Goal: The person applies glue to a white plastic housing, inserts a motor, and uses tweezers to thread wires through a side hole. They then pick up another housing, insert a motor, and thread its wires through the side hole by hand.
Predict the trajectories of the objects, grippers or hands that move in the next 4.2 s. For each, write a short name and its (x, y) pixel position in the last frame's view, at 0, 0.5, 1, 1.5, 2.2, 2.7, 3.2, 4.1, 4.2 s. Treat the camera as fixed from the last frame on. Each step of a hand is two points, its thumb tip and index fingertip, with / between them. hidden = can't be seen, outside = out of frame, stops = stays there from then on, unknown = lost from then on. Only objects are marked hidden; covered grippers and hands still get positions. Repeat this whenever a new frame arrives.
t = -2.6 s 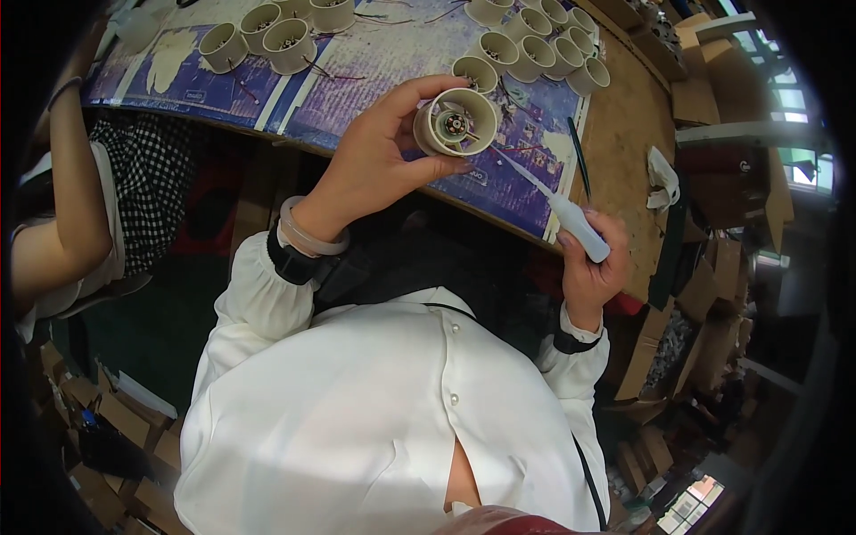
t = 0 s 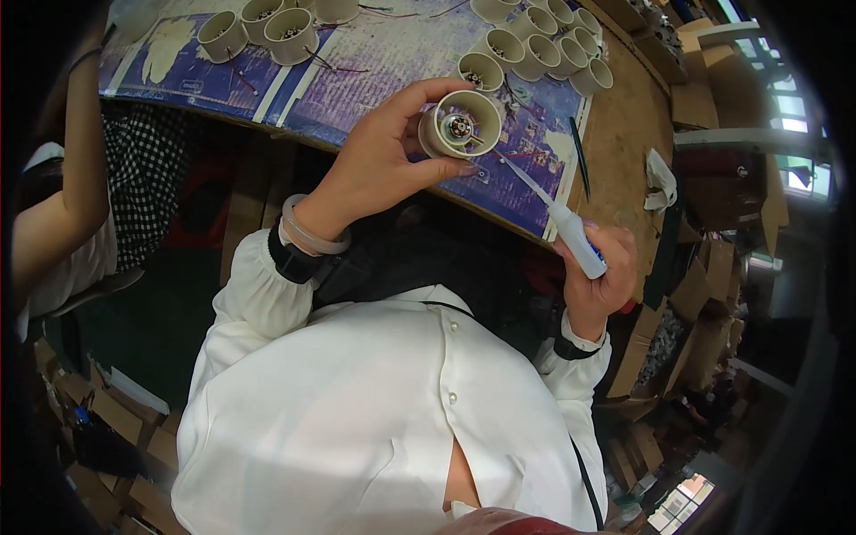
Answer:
glue bottle with long nozzle: hidden (574, 237) (573, 237) (571, 239) (568, 243) (561, 243) (567, 241) (622, 213) (622, 214)
white plastic motor housing: hidden (461, 126) (461, 127) (461, 128) (456, 136) (455, 136) (453, 135) (368, 87) (361, 82)

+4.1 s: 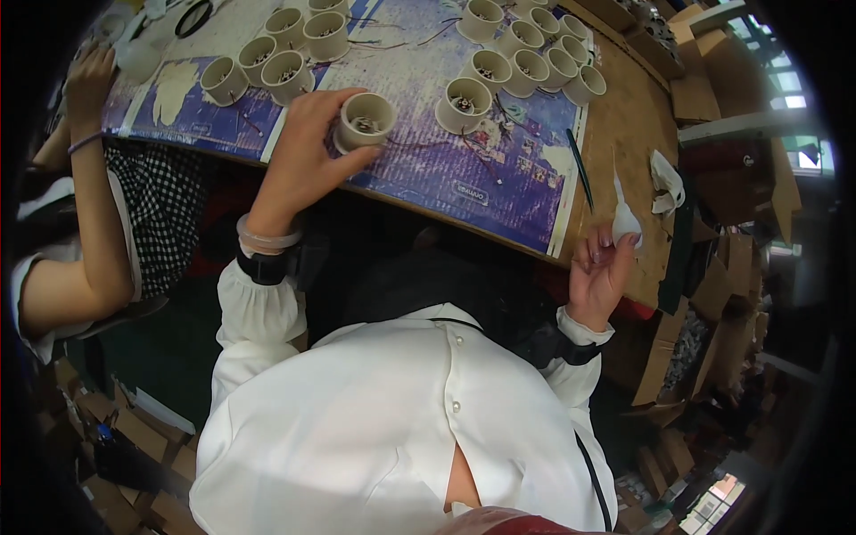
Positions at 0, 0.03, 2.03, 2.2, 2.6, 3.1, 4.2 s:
glue bottle with long nozzle: (625, 221) (625, 222) (590, 236) (588, 235) (587, 236) (584, 246) (578, 259)
white plastic motor housing: (364, 122) (356, 118) (345, 112) stops
white plastic motor housing: (464, 104) (464, 104) (480, 141) (479, 141) (477, 141) (481, 155) (470, 160)
left hand: (366, 155)/(359, 89) (363, 150)/(354, 85) (485, 176)/(472, 103) unknown
right hand: (634, 235)/(619, 224) (633, 234)/(618, 223) (582, 245)/(591, 224) (580, 243)/(591, 224) (574, 244)/(590, 226) (567, 253)/(591, 239) (559, 261)/(588, 251)

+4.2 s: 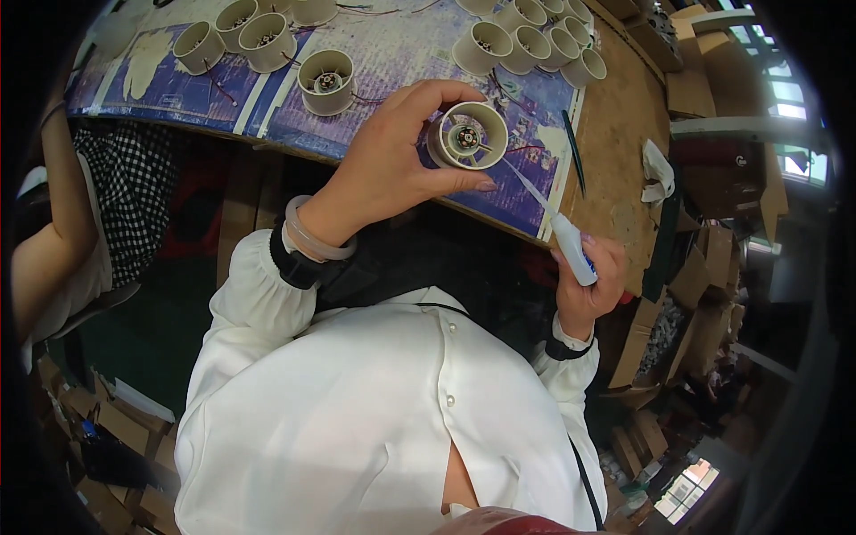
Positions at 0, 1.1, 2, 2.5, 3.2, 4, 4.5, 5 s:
glue bottle with long nozzle: (571, 246) (569, 243) (612, 222) (612, 229) (588, 223) (583, 224) (584, 229) (585, 234)
white plastic motor housing: (468, 136) (467, 136) (411, 82) (383, 58) stops
white plastic motor housing: (483, 47) (483, 47) (483, 47) (486, 90) (477, 109) (485, 119) (500, 136) (499, 140)
left hand: (481, 182)/(477, 102) (477, 182)/(477, 103) (424, 80)/(446, 25) (487, 110)/(502, 56) (487, 152)/(495, 67) (494, 162)/(507, 76) (496, 175)/(525, 94) (485, 175)/(517, 94)
right hand: (551, 247)/(583, 239) (550, 245)/(580, 237) (609, 229)/(615, 211) (609, 238)/(613, 217) (580, 229)/(592, 211) (572, 232)/(587, 214) (571, 235)/(587, 220) (569, 239)/(591, 228)

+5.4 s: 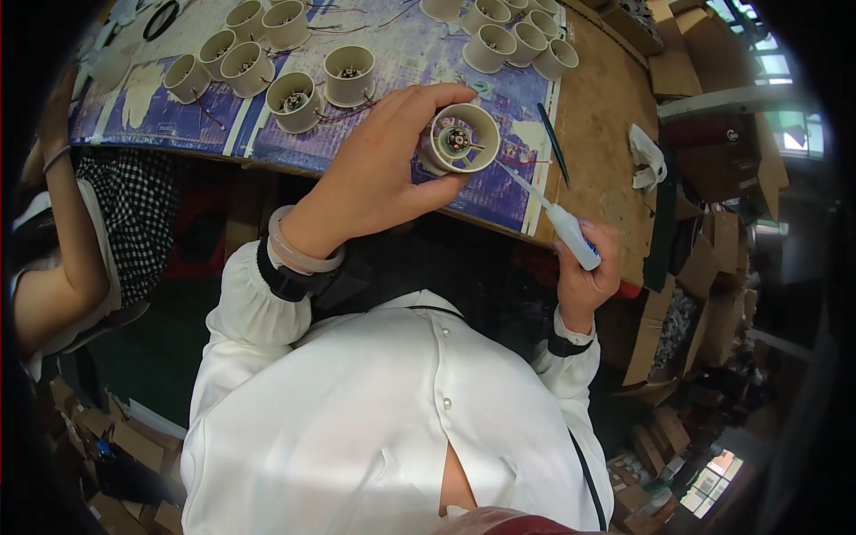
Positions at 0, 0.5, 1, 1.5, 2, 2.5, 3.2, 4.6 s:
glue bottle with long nozzle: (570, 233) (569, 235) (569, 235) (565, 240) (559, 245) (554, 249) (625, 202) (617, 166)
white plastic motor housing: (460, 139) (457, 142) (453, 142) (449, 144) (446, 147) (446, 150) (385, 148) (234, 42)
left hand: (450, 174)/(468, 96) (446, 177)/(464, 101) (447, 178)/(464, 101) (443, 181)/(460, 105) (437, 182)/(460, 108) (438, 182)/(460, 109) (382, 179)/(404, 117) (305, 117)/(293, 71)
right hand: (552, 239)/(579, 227) (552, 241)/(579, 227) (552, 241)/(579, 227) (551, 243)/(578, 231) (545, 248)/(572, 237) (545, 251)/(567, 240) (627, 216)/(615, 189) (538, 188)/(559, 147)

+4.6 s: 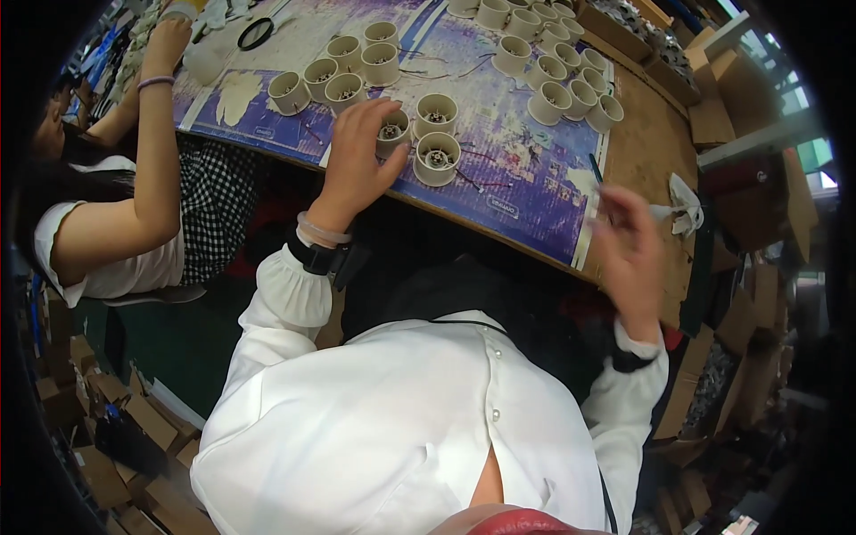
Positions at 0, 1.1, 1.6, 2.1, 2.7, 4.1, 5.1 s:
white plastic motor housing: (389, 131) (308, 90) (294, 72) (298, 81) (303, 92) stops
white plastic motor housing: (436, 115) (391, 55) (369, 49) stops
white plastic motor housing: (548, 102) (548, 102) (548, 102) (514, 68) (502, 101) (484, 140) (480, 135)
white plastic motor housing: hidden hidden hidden hidden (552, 77) (515, 91) (515, 91)
left hand: (400, 146)/(395, 105) (329, 104)/(309, 72) (339, 101)/(313, 61) (353, 95)/(332, 53) (481, 145)/(476, 82) (481, 176)/(478, 121) (489, 164)/(482, 110)
right hand: (587, 225)/(605, 191) (382, 67)/(403, 22) (378, 65)/(381, 18) (512, 54)/(520, 29) (528, 89)/(528, 55) (581, 98)/(582, 81) (531, 179)/(533, 158)

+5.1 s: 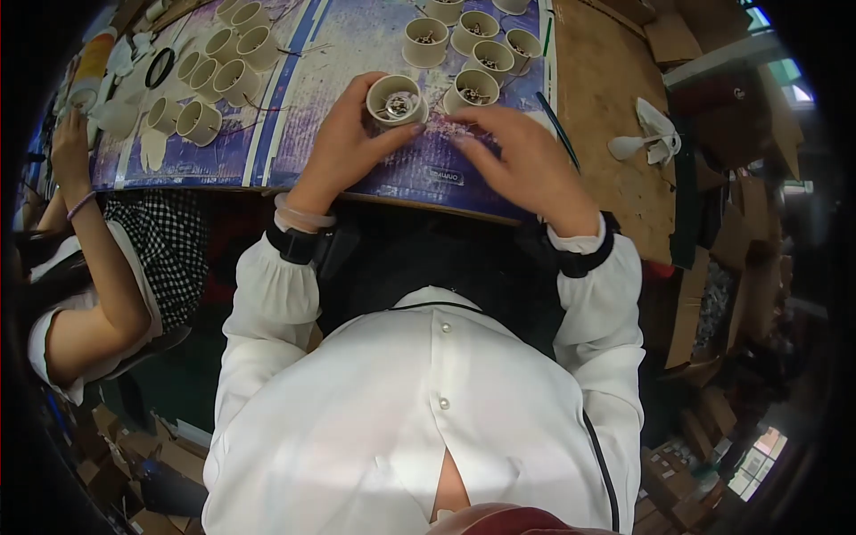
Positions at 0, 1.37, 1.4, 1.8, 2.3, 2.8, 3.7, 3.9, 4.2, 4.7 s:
white plastic motor housing: (396, 104) (416, 111) (416, 110) (419, 112) (404, 120) (402, 123) (399, 118) (409, 125) (423, 144) (395, 130)
left hand: (414, 133)/(393, 75) (379, 86)/(431, 98) (378, 85)/(431, 98) (382, 86)/(434, 97) (402, 122)/(412, 88) (417, 151)/(404, 82) (417, 134)/(406, 82) (441, 161)/(410, 81) (448, 188)/(421, 99) (430, 158)/(413, 105)
right hand: (465, 140)/(462, 115) (454, 136)/(456, 105) (452, 136)/(457, 105) (437, 132)/(453, 101) (448, 163)/(455, 133) (449, 166)/(455, 154) (497, 144)/(511, 129) (465, 158)/(469, 138) (459, 167)/(461, 155) (450, 159)/(446, 153)

